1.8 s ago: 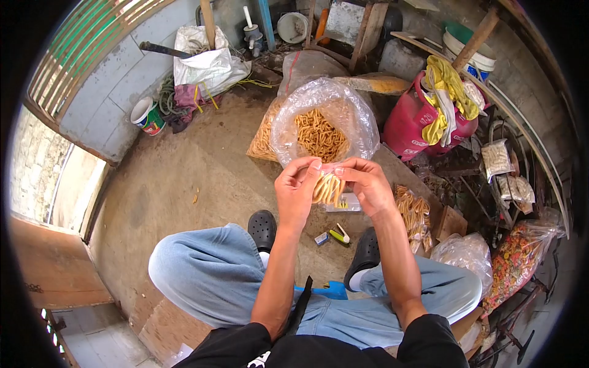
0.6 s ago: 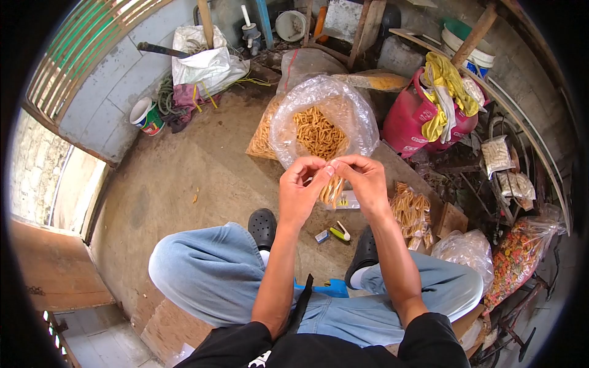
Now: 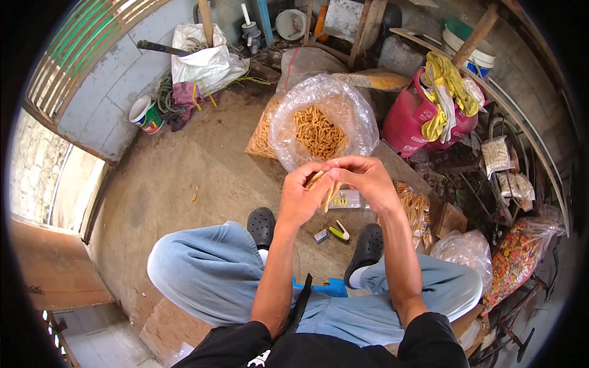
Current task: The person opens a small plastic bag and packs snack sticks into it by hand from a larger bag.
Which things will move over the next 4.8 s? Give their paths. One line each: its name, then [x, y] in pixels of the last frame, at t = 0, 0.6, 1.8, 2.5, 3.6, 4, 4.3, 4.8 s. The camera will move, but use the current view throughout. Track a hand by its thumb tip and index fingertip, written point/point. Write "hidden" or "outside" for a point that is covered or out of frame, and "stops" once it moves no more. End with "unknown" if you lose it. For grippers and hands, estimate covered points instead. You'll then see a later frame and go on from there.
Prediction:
small clear packet of snack sticks: [326, 188] [316, 187] [321, 187] [323, 187] [335, 190] [348, 200] [361, 206] [368, 211]
lime-green stapler: [339, 232] [339, 232] [339, 232] [335, 231] [354, 199] [386, 198] [390, 214] [393, 213]
left hand: [332, 173]/[332, 172] [311, 165]/[315, 165] [323, 171]/[324, 170] [322, 172]/[319, 174] [336, 181]/[327, 175] [351, 194]/[341, 186] [367, 209]/[359, 199] [374, 214]/[370, 206]
right hand: [337, 167]/[332, 165] [340, 179]/[322, 168] [331, 170]/[331, 170] [336, 237]/[344, 224] [343, 194]/[338, 187] [384, 217]/[371, 188] [386, 233]/[376, 202] [389, 230]/[386, 210]

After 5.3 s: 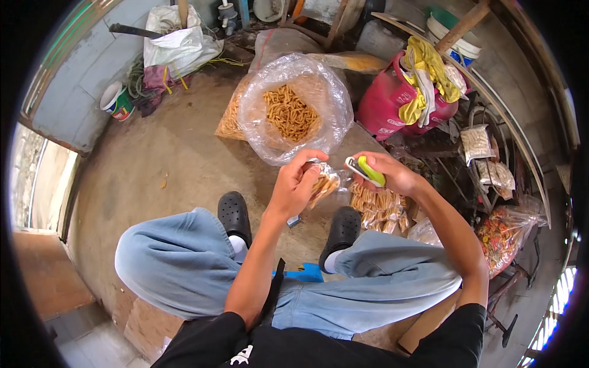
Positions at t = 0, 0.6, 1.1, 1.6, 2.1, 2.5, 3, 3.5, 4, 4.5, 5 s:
small clear packet of snack sticks: [322, 183] [302, 172] [300, 168] [347, 170] [381, 210] hidden hidden hidden hidden hidden hidden
lime-green stapler: [366, 170] [303, 218] [309, 221] stops
small clear plastic bag: hidden hidden hidden hidden hidden hidden hidden hidden [322, 172] [318, 159] [313, 175]
left hand: [317, 170]/[324, 161] [304, 159]/[303, 157] [293, 157]/[292, 156] [293, 158]/[284, 154] [280, 154]/[272, 151] [284, 157]/[277, 155] [288, 158]/[281, 156] [286, 155]/[280, 154] [285, 150]/[284, 153] [303, 150]/[308, 150] [309, 164]/[312, 163]
right hand: [362, 163]/[350, 168] [307, 225]/[310, 211] [312, 164]/[303, 163] [344, 169]/[347, 169] [375, 202]/[386, 202] [337, 187]/[342, 176] [313, 166]/[325, 159] [320, 166]/[322, 164] [330, 170]/[332, 162] [347, 139]/[339, 130] [320, 163]/[318, 157]

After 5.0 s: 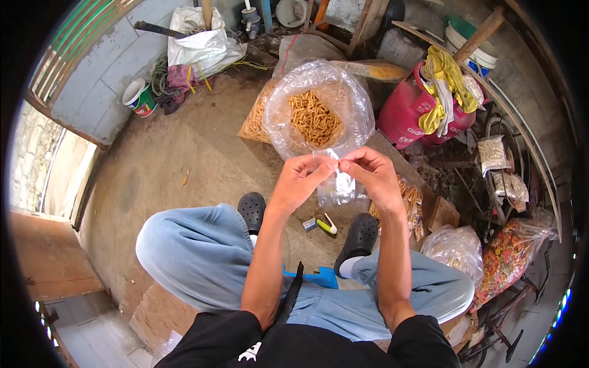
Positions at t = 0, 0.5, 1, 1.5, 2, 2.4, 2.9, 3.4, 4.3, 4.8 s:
small clear plastic bag: [337, 178] [337, 167] [333, 168] [337, 172] [327, 164] [321, 145] [299, 174] [301, 171] [299, 164] [306, 157]
few golden snack sticks: hidden hidden hidden hidden hidden hidden hidden hidden [328, 125] [330, 140]
left hand: [334, 167]/[337, 167] [334, 163]/[331, 164] [348, 180]/[322, 176] [341, 184]/[327, 170] [319, 153]/[318, 160] [291, 141]/[311, 145] [289, 162]/[295, 160] [296, 163]/[303, 160] [289, 157]/[294, 153] [289, 149]/[293, 148]
right hand: [344, 167]/[343, 161] [361, 152]/[357, 149] [346, 172]/[342, 156] [353, 170]/[355, 164] [350, 168]/[335, 151] [357, 155]/[339, 137] [329, 160]/[326, 163] [316, 136]/[312, 132] [331, 124]/[329, 123] [339, 136]/[334, 128]

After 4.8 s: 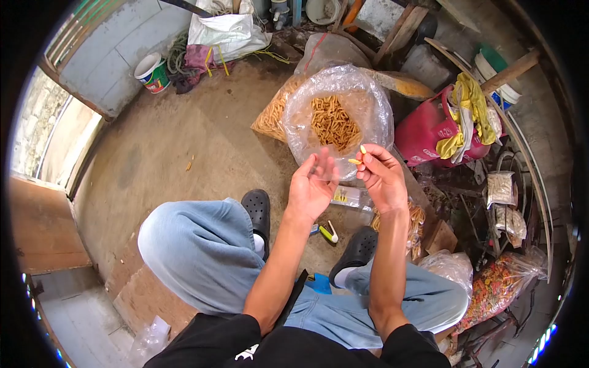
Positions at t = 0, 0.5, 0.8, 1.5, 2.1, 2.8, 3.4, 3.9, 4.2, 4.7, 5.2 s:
small clear plastic bag: [327, 167] [332, 167] [330, 165] [322, 166] [315, 182] [314, 177] [311, 170] [326, 164] [326, 163] [325, 163] [316, 173]
few golden snack sticks: [358, 157] [353, 155] [352, 152] [321, 166] [314, 183] [314, 179] [310, 168] [321, 168] [321, 168] [321, 167] hidden
few golden snack sticks: hidden hidden hidden hidden hidden hidden [345, 140] [350, 161] [351, 158] [351, 159] hidden
left hand: [311, 156]/[314, 156] [315, 158]/[320, 157] [313, 155]/[317, 156] [308, 154]/[312, 153] [312, 170]/[314, 169] [309, 162]/[315, 163] [308, 161]/[315, 158] [313, 160]/[321, 156] [314, 161]/[324, 156] [310, 160]/[323, 152] [301, 165]/[311, 159]
right hand: [369, 155]/[364, 146] [365, 156]/[360, 145] [365, 152]/[360, 144] [341, 171]/[340, 162] [344, 141]/[344, 139] [329, 134]/[329, 130] [345, 139]/[347, 141] [355, 162]/[354, 159] [354, 163]/[356, 156] [352, 163]/[356, 153] [313, 186]/[314, 177]

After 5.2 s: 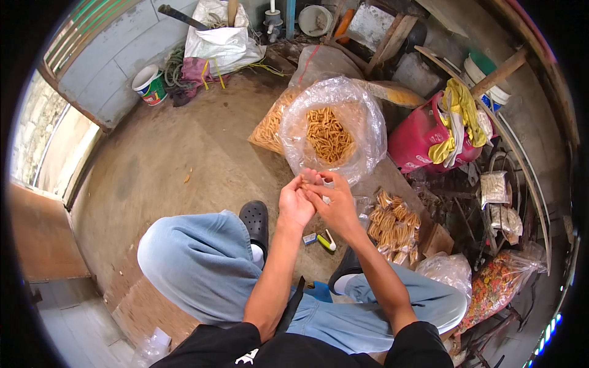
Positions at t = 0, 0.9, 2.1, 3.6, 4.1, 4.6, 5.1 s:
few golden snack sticks: hidden hidden hidden [335, 193] [325, 189] [319, 185] [319, 181]
left hand: [299, 175]/[308, 169] [299, 188]/[305, 179] [301, 183]/[306, 176] [306, 175]/[320, 168] stops
right hand: [311, 195]/[311, 186] [331, 146]/[335, 148] [339, 147]/[339, 148] [343, 198]/[347, 198] [344, 198]/[348, 194] [334, 192]/[336, 184] [330, 190]/[332, 181]

